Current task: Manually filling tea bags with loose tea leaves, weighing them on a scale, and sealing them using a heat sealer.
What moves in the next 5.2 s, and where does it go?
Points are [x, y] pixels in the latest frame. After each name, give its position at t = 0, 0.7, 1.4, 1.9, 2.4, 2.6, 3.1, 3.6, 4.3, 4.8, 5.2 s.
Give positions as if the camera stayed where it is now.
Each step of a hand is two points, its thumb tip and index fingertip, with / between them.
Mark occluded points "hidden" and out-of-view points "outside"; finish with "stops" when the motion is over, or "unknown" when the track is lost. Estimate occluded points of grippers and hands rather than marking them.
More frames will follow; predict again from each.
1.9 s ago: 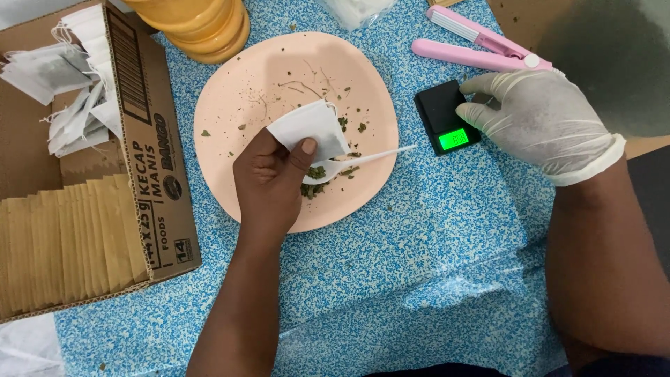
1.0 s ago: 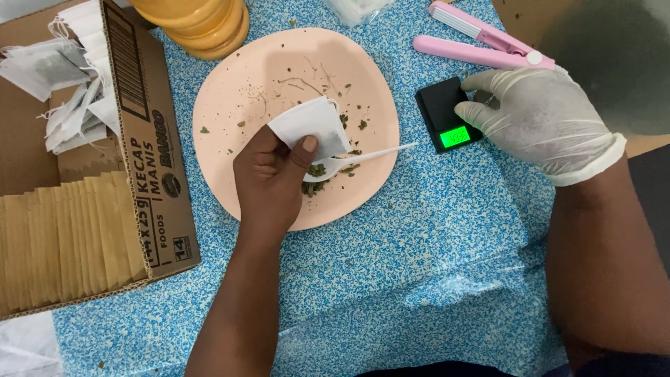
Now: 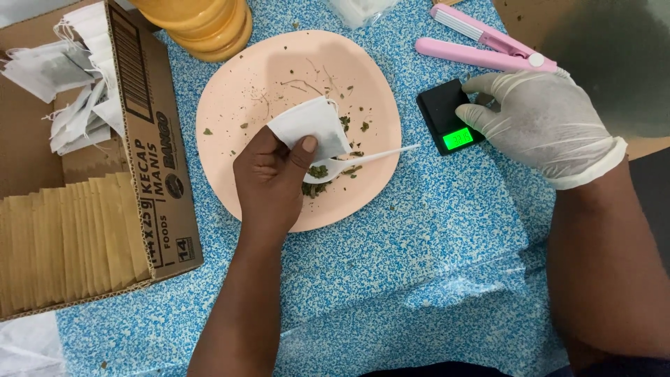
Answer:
white filled tea bag: [311, 126] [309, 126] [308, 125] [323, 137] [326, 144] [286, 122] [284, 122] [291, 124] [293, 125] [331, 144] [404, 97]
left hand: [312, 140]/[306, 117] [310, 140]/[304, 119] [310, 140]/[300, 114] [324, 151]/[316, 126] [334, 158]/[323, 132] [295, 136]/[277, 109] [292, 134]/[281, 130] [299, 138]/[282, 118] [301, 138]/[286, 120] [338, 158]/[323, 133] [332, 152]/[321, 135]
right hand: [464, 109]/[468, 87] [466, 109]/[469, 85] [463, 74]/[456, 49] [363, 159]/[349, 135] [358, 154]/[345, 128] [420, 98]/[410, 72] [460, 98]/[444, 73] [482, 110]/[466, 75] [486, 115]/[465, 102] [363, 162]/[360, 116] [421, 115]/[417, 48]

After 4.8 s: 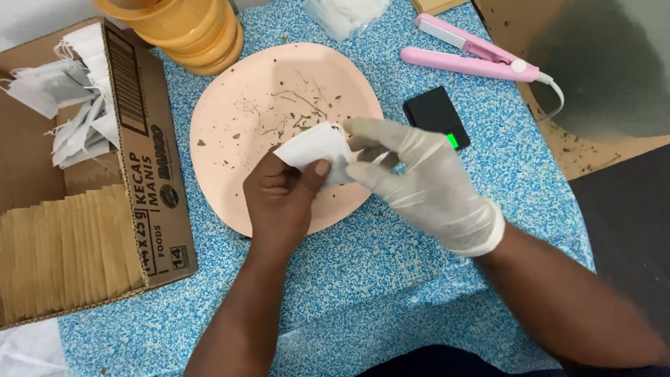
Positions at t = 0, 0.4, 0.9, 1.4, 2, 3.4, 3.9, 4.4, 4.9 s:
white filled tea bag: [318, 152] [384, 106] [430, 102] [435, 108] stops
left hand: [324, 166]/[310, 142] [317, 160]/[306, 144] [309, 154]/[298, 138] [302, 152]/[291, 136] [294, 151]/[286, 135] stops
right hand: [347, 170]/[342, 125] [399, 123]/[393, 59] [445, 110]/[426, 68] [476, 59]/[480, 41] [503, 41]/[502, 27] [498, 44]/[495, 35] [500, 42]/[496, 33] [450, 89]/[453, 61] [448, 88]/[445, 63]

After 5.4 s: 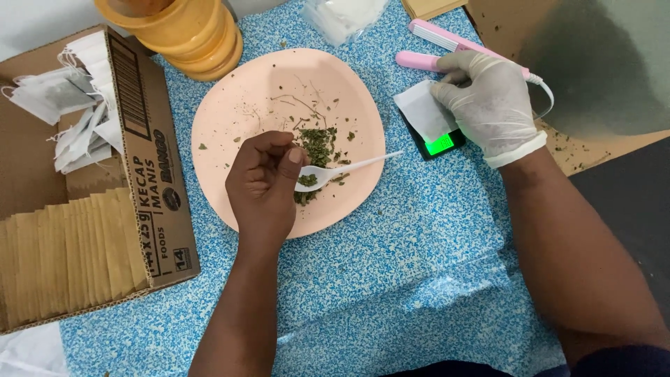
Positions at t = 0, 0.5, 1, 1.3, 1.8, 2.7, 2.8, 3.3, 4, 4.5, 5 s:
white filled tea bag: [425, 110] [429, 105] [339, 147] [322, 159] [292, 153] [298, 157] [308, 154] [317, 167] [318, 172] [300, 157] [299, 151]
pink heat sealer: [455, 50] [455, 50] [455, 50] [455, 50] [464, 54] [344, 125] [332, 142] [325, 148] [324, 151] [326, 142] [324, 138]
left hand: [297, 152]/[289, 138] [297, 151]/[289, 137] [349, 174]/[294, 109] [335, 165]/[321, 148] [289, 151]/[286, 140] [292, 150]/[295, 157] [295, 154]/[300, 137] [304, 157]/[308, 139] [307, 158]/[308, 139] [296, 157]/[290, 135] [241, 143]/[244, 133]
right hand: [434, 87]/[432, 67] [447, 81]/[447, 50] [366, 142]/[365, 105] [346, 152]/[345, 118] [457, 65]/[474, 33] [377, 161]/[352, 66] [353, 171]/[341, 102] [351, 169]/[347, 119] [352, 166]/[346, 125] [356, 153]/[354, 117] [352, 146]/[348, 116]

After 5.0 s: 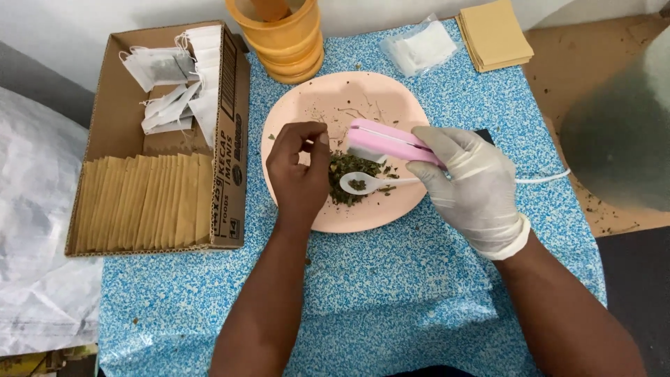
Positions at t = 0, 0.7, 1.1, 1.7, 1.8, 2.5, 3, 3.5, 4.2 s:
pink heat sealer: [400, 145] [396, 146] [393, 147] [392, 147] [392, 147] [392, 151] stops
left hand: [321, 136]/[325, 128] [312, 137]/[319, 130] [312, 136]/[319, 129] [315, 139]/[323, 131] [316, 139]/[323, 131] [315, 138]/[322, 129] [322, 139]/[327, 131] [343, 152]/[345, 134] [345, 151]/[348, 140]
right hand: [412, 159]/[416, 133] [403, 160]/[415, 131] [402, 162]/[413, 130] [400, 162]/[412, 132] [401, 160]/[411, 131] [398, 167]/[409, 137] stops

